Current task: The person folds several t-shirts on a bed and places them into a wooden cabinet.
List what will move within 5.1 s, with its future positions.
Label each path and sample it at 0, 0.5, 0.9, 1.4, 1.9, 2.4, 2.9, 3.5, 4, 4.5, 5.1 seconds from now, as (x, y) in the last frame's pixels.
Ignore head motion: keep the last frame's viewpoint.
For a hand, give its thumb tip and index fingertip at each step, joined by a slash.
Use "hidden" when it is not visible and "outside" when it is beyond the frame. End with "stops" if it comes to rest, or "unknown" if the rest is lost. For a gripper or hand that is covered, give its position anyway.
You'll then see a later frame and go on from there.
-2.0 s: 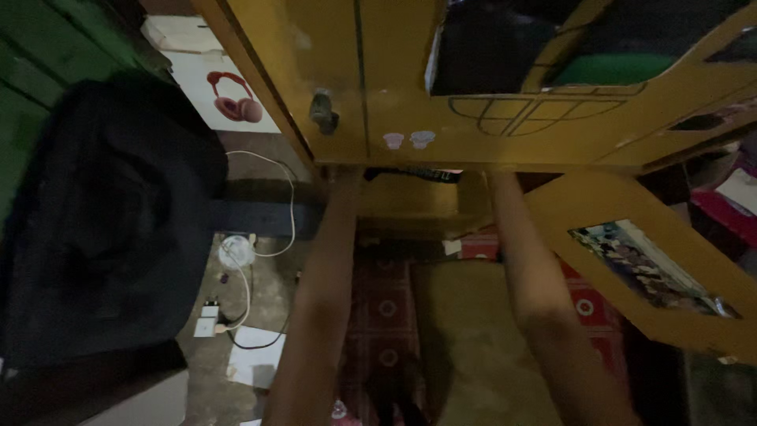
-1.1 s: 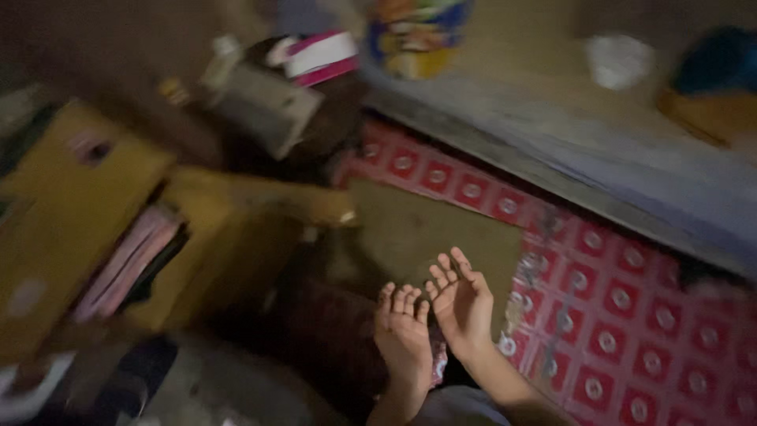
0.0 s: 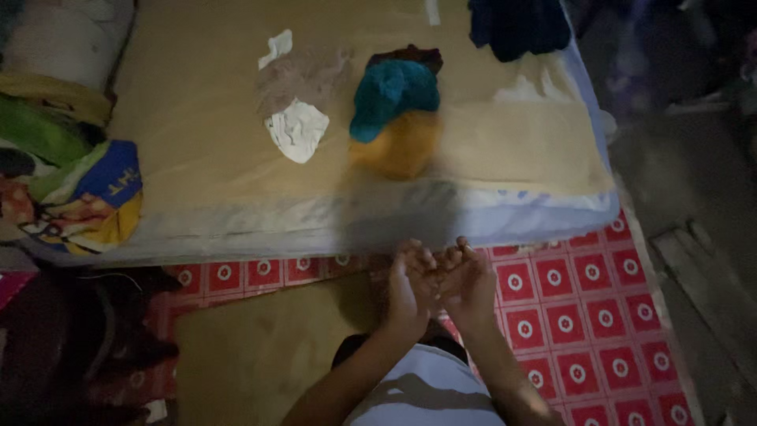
mustard yellow ribbed top: (396, 147) (396, 147) (395, 148) (409, 154) (429, 200) (448, 407) outside outside outside outside hidden
left hand: (406, 248)/(417, 244) (395, 164)/(395, 160) (376, 167)/(372, 177) (383, 173)/(387, 170) (415, 243)/(413, 239) outside outside outside outside outside outside
right hand: (469, 248)/(462, 243) (429, 135)/(422, 135) (413, 130)/(408, 125) (434, 148)/(413, 144) (447, 175)/(440, 184) (425, 336)/(402, 335) outside outside outside outside outside

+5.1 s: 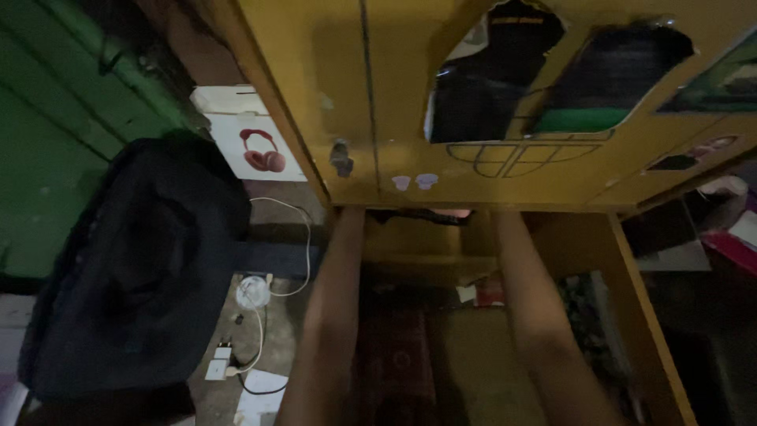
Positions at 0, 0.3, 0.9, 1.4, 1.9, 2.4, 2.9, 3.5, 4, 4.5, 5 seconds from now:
left hand: (371, 155)/(363, 144) (367, 192)/(356, 177) outside outside outside outside outside outside outside outside outside
right hand: (485, 156)/(491, 142) (487, 193)/(496, 178) outside unknown

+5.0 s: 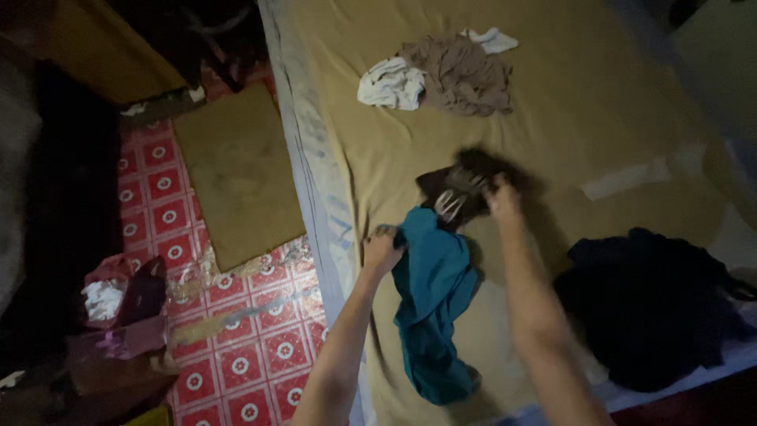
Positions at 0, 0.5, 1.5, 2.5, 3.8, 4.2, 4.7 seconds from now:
teal printed t-shirt: (433, 296) (417, 291) (417, 299) (443, 310) (442, 300) (440, 304) (435, 303)
dark brown printed t-shirt: (471, 187) (540, 223) stops
left hand: (405, 246)/(396, 232) (390, 234)/(390, 222) (392, 297)/(392, 287) (438, 286)/(446, 288) (399, 225)/(398, 224) (381, 255)/(381, 217) (329, 215)/(333, 211)
right hand: (484, 181)/(480, 185) (434, 249)/(440, 243) (416, 352)/(422, 341) (478, 322)/(476, 325) (544, 301)/(548, 286) (580, 300)/(604, 275) (580, 313)/(585, 304)

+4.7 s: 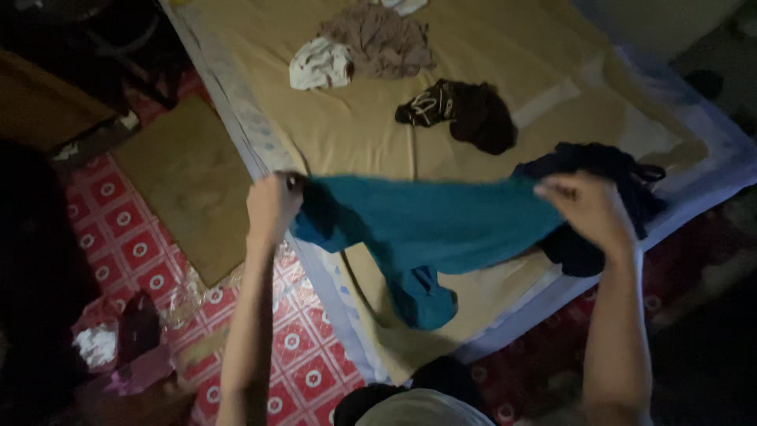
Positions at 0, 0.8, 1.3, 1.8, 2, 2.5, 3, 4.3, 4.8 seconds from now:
teal printed t-shirt: (420, 231) (438, 181) (435, 175) (424, 175) (423, 173) (417, 170) (433, 179) (421, 205) (425, 201)
left hand: (299, 182)/(303, 178) (383, 262)/(374, 261) (333, 247)/(333, 253) (350, 270)/(352, 250) (345, 263)/(344, 258) (325, 249)/(323, 246) (322, 247)/(322, 244) (319, 120)/(316, 116) (335, 96)/(339, 100)
right hand: (542, 194)/(546, 187) (468, 239)/(471, 234) (495, 240)/(499, 228) (400, 283)/(400, 260) (366, 279)/(373, 247) (436, 244)/(440, 225) (542, 261)/(546, 249) (513, 143)/(507, 147) (556, 109)/(541, 103)

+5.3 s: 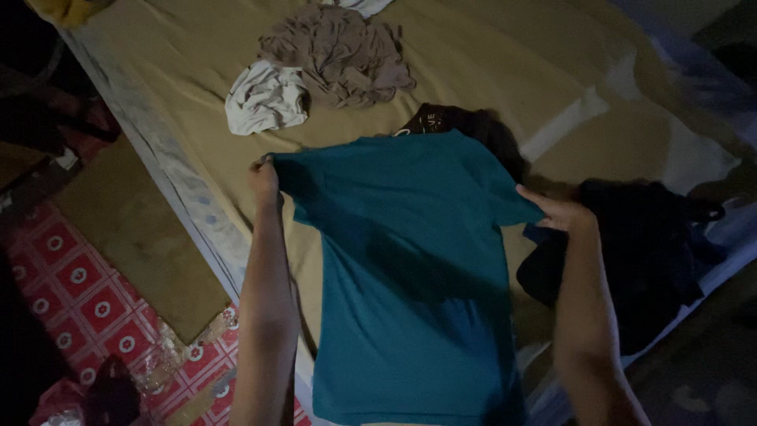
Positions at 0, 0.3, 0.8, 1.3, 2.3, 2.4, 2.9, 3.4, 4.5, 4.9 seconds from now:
teal printed t-shirt: (414, 272) (416, 269) (414, 269) (418, 262) (408, 262) (405, 262) (392, 259) (397, 256) (389, 243) (398, 231)
left hand: (269, 154)/(270, 157) (267, 159)/(266, 163) (265, 162)/(260, 164) (278, 182)/(277, 176) (492, 347)/(485, 343) (476, 344)/(469, 349) (449, 354)/(433, 335) (419, 357)/(417, 344) (351, 329)/(336, 321) (384, 353)/(380, 332)
right hand: (517, 189)/(529, 200) (546, 163)/(535, 162) (524, 150)/(526, 172) (524, 188)/(541, 189) (531, 140)/(534, 147) (521, 127)/(522, 135) (413, 129)/(416, 126) (459, 343)/(471, 325) (321, 206)/(329, 187) (333, 169)/(333, 160)

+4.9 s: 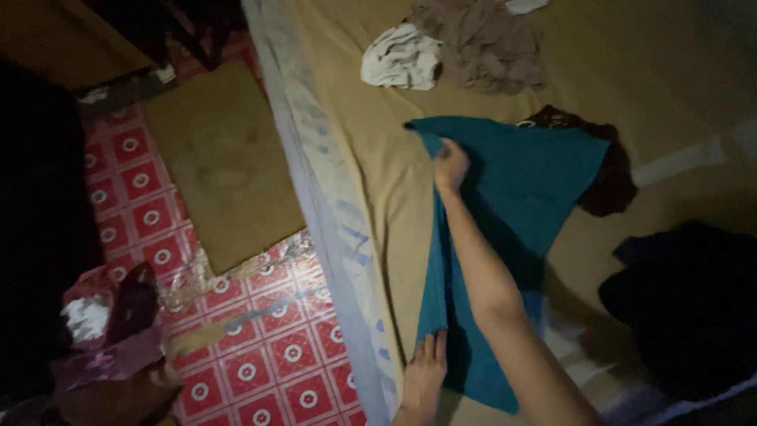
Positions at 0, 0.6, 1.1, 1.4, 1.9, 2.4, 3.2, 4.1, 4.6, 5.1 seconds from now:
teal printed t-shirt: (497, 237) (509, 252) (506, 255) (500, 249) (514, 223) (515, 220) (504, 252) (491, 237) (447, 244) (453, 239)
left hand: (434, 355)/(437, 331) (415, 308)/(424, 284) (431, 327)/(454, 314) (437, 327)/(450, 318) (455, 280)/(449, 273) (441, 291)/(453, 279) (465, 215)/(455, 219) (437, 225)/(451, 221) (423, 278)/(407, 258) (426, 241)/(431, 238)
right hand: (443, 151)/(444, 143) (558, 278)/(551, 250) (534, 356)/(511, 342) (507, 350)/(503, 334) (538, 300)/(536, 295) (529, 320)/(531, 295) (563, 244)/(559, 243) (504, 279)/(500, 228) (510, 265)/(518, 260) (494, 239)/(492, 238)

